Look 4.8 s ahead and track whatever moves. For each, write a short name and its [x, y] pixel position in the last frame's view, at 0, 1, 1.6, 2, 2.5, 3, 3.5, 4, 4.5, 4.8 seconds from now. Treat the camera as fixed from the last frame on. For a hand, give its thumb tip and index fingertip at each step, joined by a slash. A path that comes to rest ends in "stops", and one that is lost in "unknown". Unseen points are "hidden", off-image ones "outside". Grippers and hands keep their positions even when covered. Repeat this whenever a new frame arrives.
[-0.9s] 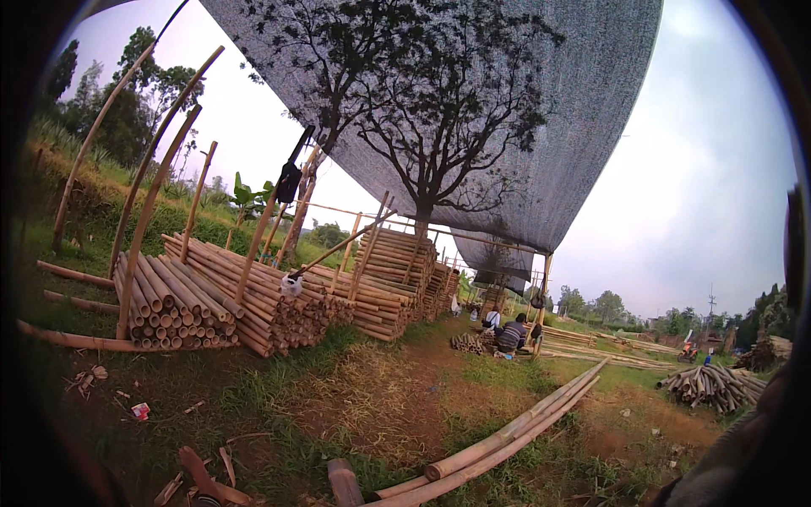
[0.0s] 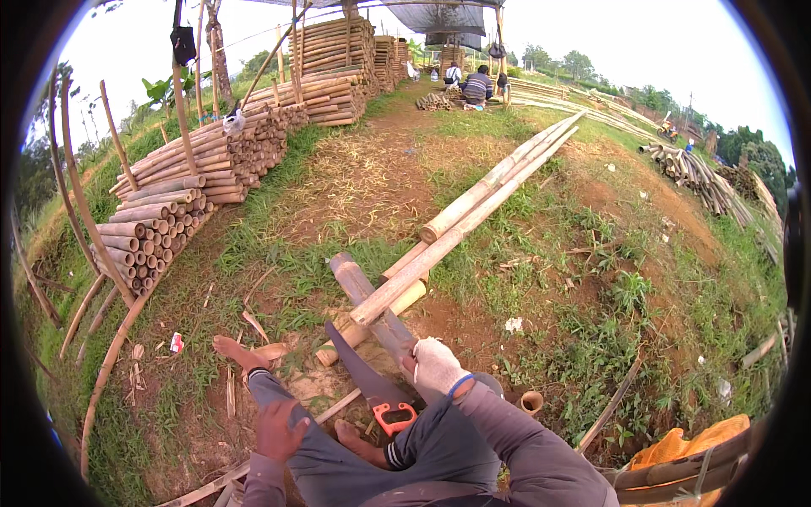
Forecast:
long pale bamboo pole: [456, 233] [456, 233] [456, 233] [456, 233] [456, 233] [456, 233] [456, 233] [446, 248] [446, 242] [413, 255]
left hand: [314, 424]/[301, 404] [352, 463]/[340, 451] [354, 463]/[341, 450] [356, 462]/[343, 450] [360, 460]/[347, 448] [346, 458]/[338, 455] [293, 389]/[282, 375] [365, 340]/[351, 312] [376, 332]/[361, 312] [283, 393]/[272, 363]
right hand: [414, 359]/[414, 347] [414, 409]/[411, 400] [415, 409]/[412, 400] [416, 407]/[414, 400] [422, 418]/[425, 407] [398, 424]/[396, 416] [398, 425]/[401, 417] [396, 414]/[401, 409] [400, 410]/[403, 404] [404, 389]/[411, 385]

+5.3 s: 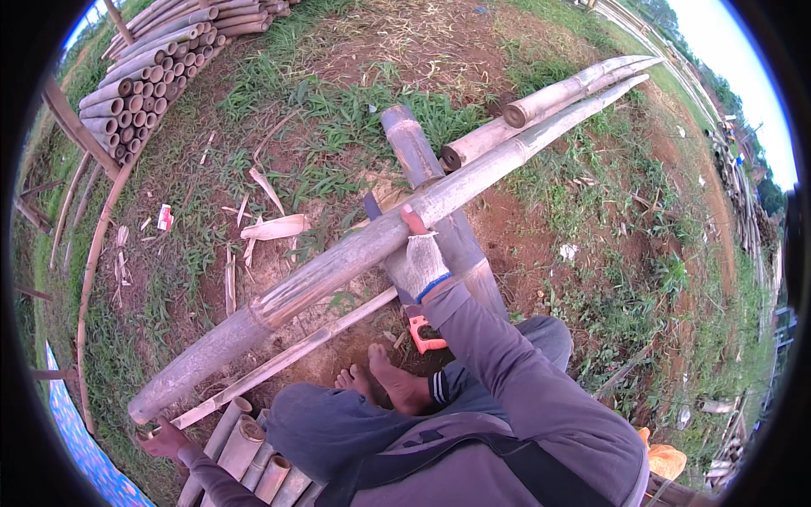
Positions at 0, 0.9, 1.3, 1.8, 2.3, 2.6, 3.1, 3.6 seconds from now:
long pale bamboo pole: [424, 209] [238, 332] stops
hand saw with orange handle: [408, 302] [417, 281] [427, 269] [439, 292] stops
thin split bamboo strip: [286, 357] [283, 358] [266, 355] [240, 386] [214, 368] [213, 369] [233, 333] [262, 319]
left hand: [155, 417]/[138, 423] [288, 355]/[268, 345] [266, 369]/[260, 355] [292, 370]/[272, 359] [270, 355]/[254, 340] [267, 355]/[251, 342] [254, 337]/[231, 318] [322, 297]/[308, 261]
right hand: [407, 206]/[389, 206] [424, 357]/[417, 338] [428, 308]/[426, 281] [402, 301]/[380, 279] [378, 284]/[358, 269] [369, 284]/[348, 269] [346, 264]/[334, 243] [374, 302]/[371, 276]

